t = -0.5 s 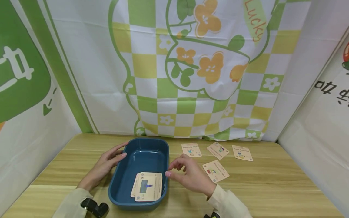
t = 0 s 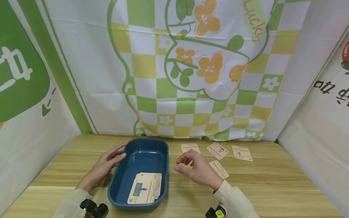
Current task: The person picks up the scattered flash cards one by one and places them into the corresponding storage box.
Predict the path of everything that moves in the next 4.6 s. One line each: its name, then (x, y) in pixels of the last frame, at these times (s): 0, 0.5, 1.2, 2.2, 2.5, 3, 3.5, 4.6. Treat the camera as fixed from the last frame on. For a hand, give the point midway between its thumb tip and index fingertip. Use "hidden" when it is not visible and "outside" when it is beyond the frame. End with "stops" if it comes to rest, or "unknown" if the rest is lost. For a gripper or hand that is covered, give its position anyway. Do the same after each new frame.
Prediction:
right hand: (171, 165) (190, 164) (205, 165) (208, 168) (208, 169) (209, 171) (211, 168) (211, 163)

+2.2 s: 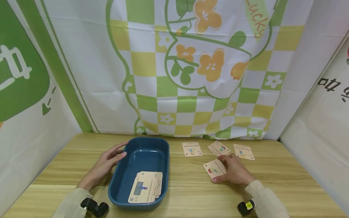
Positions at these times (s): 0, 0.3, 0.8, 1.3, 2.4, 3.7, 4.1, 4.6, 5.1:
flash card with a red-roofed slide picture: (215, 170) (215, 170) (217, 172) (218, 173) (219, 172) (199, 161) (181, 155) (167, 161) (165, 170)
right hand: (209, 167) (209, 168) (210, 170) (212, 167) (212, 163) (196, 154) (181, 149) (166, 155) (162, 160)

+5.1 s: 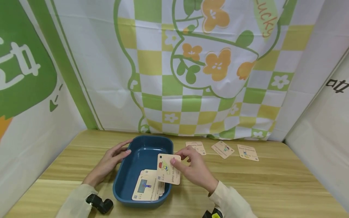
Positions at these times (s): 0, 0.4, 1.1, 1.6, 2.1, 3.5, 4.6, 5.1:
flash card with a red-roofed slide picture: (168, 169) (165, 175) (153, 180) stops
"play football" flash card: (196, 148) (196, 148) (196, 148) (196, 148) (196, 148) (198, 153) (197, 169) (195, 164)
right hand: (167, 159) (162, 164) (165, 164) (177, 153) (189, 150) (193, 151) (202, 163) (202, 159)

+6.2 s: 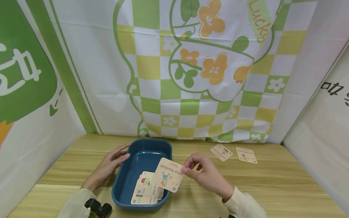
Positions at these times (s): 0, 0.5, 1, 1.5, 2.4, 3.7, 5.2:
"play football" flash card: (168, 175) (160, 189) (150, 193) stops
"play badminton" flash card: (221, 152) (221, 152) (221, 152) (221, 152) (221, 151) (221, 153) (209, 159)
right hand: (177, 168) (171, 178) (170, 181) (182, 169) (216, 153) (221, 156) (212, 155)

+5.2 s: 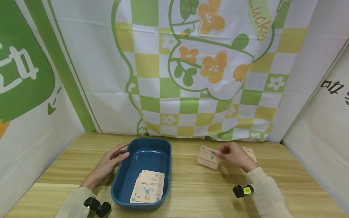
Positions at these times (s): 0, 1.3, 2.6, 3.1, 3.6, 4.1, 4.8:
"play badminton" flash card: (209, 157) (170, 157) (144, 183) stops
flash card with a child in blue: (249, 154) (249, 154) (249, 154) (249, 154) (243, 151) (244, 153) (237, 156)
right hand: (211, 154) (179, 157) (177, 164) (206, 150) (231, 149) (233, 153) (229, 158)

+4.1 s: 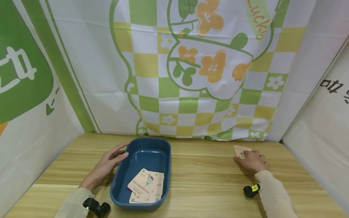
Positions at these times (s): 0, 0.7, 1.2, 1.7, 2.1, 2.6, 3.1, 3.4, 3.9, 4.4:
flash card with a child in blue: (243, 153) (236, 156) (234, 158) (229, 161) (229, 161) (227, 162) (223, 163) (220, 161) (218, 163) (214, 158)
right hand: (233, 152) (229, 158) (231, 159) (226, 161) (228, 163) (226, 165) (224, 161) (222, 161) (222, 160) (217, 155)

